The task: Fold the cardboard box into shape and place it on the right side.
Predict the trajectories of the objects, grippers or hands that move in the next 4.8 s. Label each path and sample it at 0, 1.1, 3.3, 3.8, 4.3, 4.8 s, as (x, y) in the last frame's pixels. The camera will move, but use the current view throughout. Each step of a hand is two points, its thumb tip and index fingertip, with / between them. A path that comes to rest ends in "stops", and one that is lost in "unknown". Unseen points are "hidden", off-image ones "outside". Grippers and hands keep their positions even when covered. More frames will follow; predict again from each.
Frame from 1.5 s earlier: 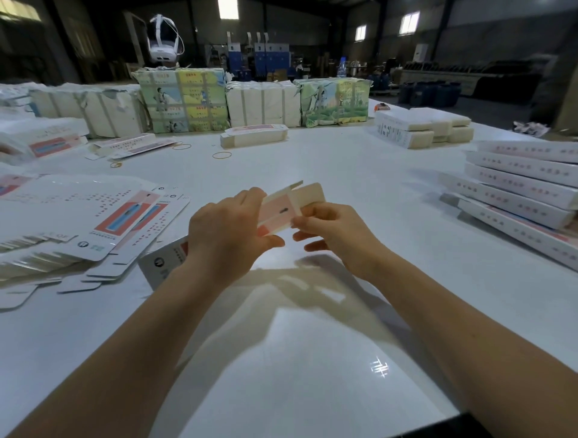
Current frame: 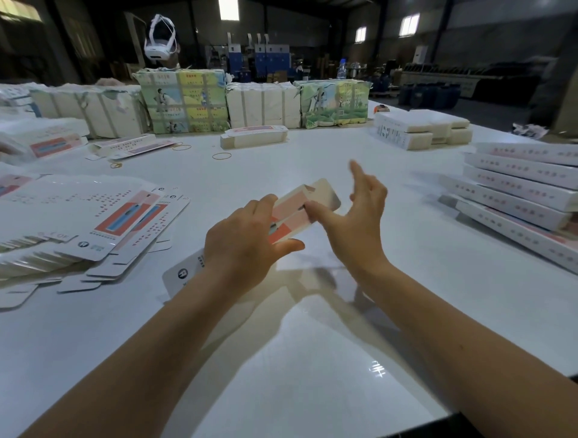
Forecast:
white and pink cardboard box: (253, 235) (237, 238) outside hidden hidden hidden
left hand: (303, 235)/(274, 195) (291, 244)/(264, 198) (294, 246)/(288, 244) (252, 224)/(251, 216) (136, 226)/(83, 204) (125, 227)/(76, 205)
right hand: (309, 200)/(343, 165) (309, 196)/(303, 188) (461, 111)/(448, 99) (297, 237)/(289, 236) stops

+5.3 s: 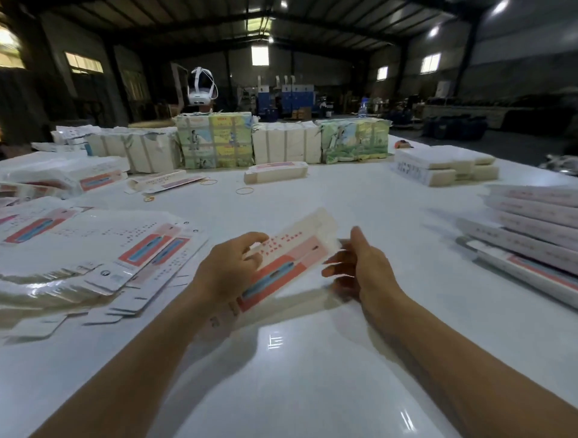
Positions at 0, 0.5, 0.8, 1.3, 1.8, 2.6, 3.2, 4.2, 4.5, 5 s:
white and pink cardboard box: (268, 274) (267, 276) (244, 284) (247, 290) (251, 296) (272, 272) (273, 273) (268, 283) (267, 286) (262, 285)
left hand: (262, 249)/(271, 233) (318, 295)/(291, 232) (300, 285)/(274, 227) (299, 280)/(280, 229) (314, 287)/(282, 239) (296, 297)/(279, 251) (295, 294)/(276, 260) (312, 291)/(282, 254) (314, 297)/(284, 259) (308, 288)/(276, 254)
right hand: (346, 231)/(327, 251) (333, 246)/(338, 225) (313, 259)/(299, 244) (314, 262)/(303, 248) (310, 265)/(298, 249) (306, 271)/(312, 274) (323, 261)/(313, 232) (327, 247)/(316, 249) (331, 257)/(333, 242) (323, 247)/(313, 249)

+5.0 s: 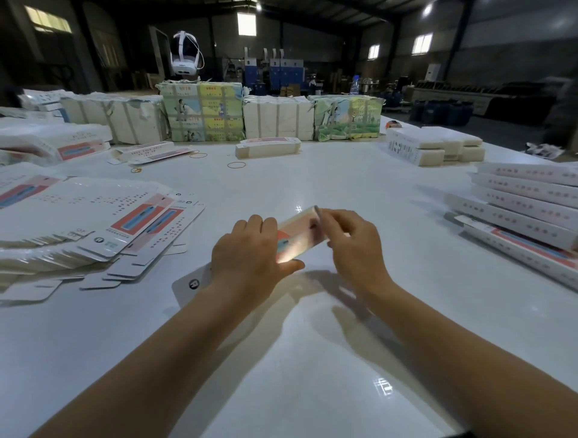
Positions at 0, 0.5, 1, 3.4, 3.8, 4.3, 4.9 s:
white and pink cardboard box: (132, 219) (132, 219) (132, 219) (132, 219) (132, 219) (131, 220) (126, 209)
left hand: (306, 254)/(274, 222) (292, 266)/(270, 224) (281, 268)/(264, 222) (274, 263)/(269, 256) (262, 241)/(266, 236) (155, 224)/(116, 208) (130, 203)/(97, 184)
right hand: (322, 215)/(312, 217) (323, 219)/(318, 213) (326, 225)/(326, 225) (477, 123)/(465, 112) (306, 248)/(298, 247) (303, 248)/(295, 246) (301, 245)/(293, 244)

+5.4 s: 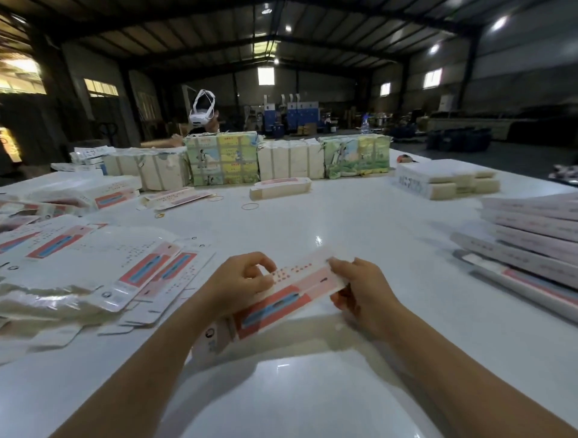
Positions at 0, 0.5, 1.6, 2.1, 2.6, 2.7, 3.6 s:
white and pink cardboard box: (271, 303) (258, 300) (259, 286) (264, 299) (274, 299) (277, 303) (264, 298)
left hand: (273, 275)/(275, 275) (317, 306)/(291, 244) (299, 294)/(276, 265) (304, 308)/(283, 273) (309, 304)/(287, 276) (310, 307)/(291, 276) (299, 304)/(278, 263)
right hand: (328, 259)/(330, 273) (321, 266)/(306, 265) (328, 259)/(327, 242) (330, 266)/(318, 259) (325, 266)/(359, 232) (322, 273)/(329, 254) (329, 256)/(321, 249)

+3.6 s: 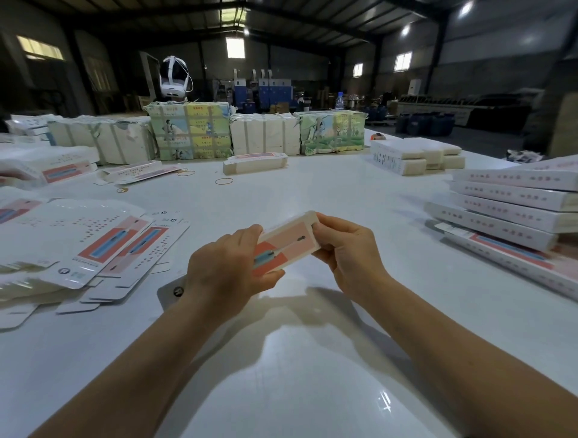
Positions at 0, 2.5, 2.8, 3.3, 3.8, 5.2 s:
white and pink cardboard box: (101, 246) (101, 246) (101, 246) (101, 246) (81, 233) (259, 257)
left hand: (280, 271)/(258, 232) (291, 275)/(284, 266) (276, 275)/(276, 271) (115, 248)/(48, 224) (77, 224)/(40, 218) (301, 281)/(278, 221)
right hand: (311, 222)/(303, 214) (431, 132)/(418, 126) (297, 256)/(291, 257) (296, 265)/(290, 265) (293, 261)/(286, 261) (314, 235)/(305, 224)

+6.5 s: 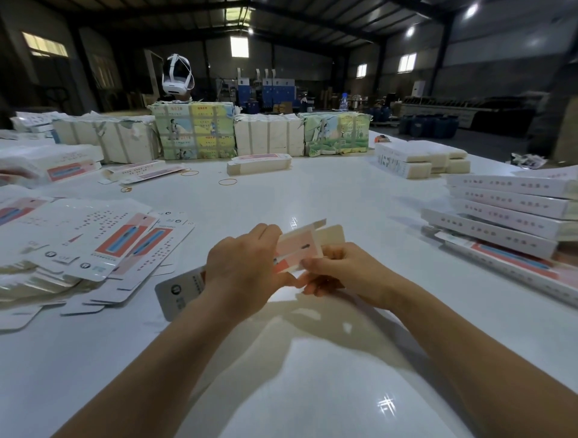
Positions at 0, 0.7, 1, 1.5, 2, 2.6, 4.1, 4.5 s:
white and pink cardboard box: (253, 267) (256, 267) (253, 271) (256, 274) (255, 272) (257, 264) (258, 277) (430, 126)
left hand: (298, 277)/(273, 242) (305, 265)/(278, 238) (302, 278)/(281, 235) (309, 274)/(282, 235) (313, 268)/(286, 232) (300, 274)/(279, 230) (287, 305)/(283, 264) unknown
right hand: (302, 259)/(294, 265) (319, 239)/(307, 227) (316, 243)/(322, 210) (318, 237)/(307, 232) (318, 238)/(308, 230) (325, 220)/(315, 221) (295, 289)/(283, 242) (453, 138)/(456, 129)

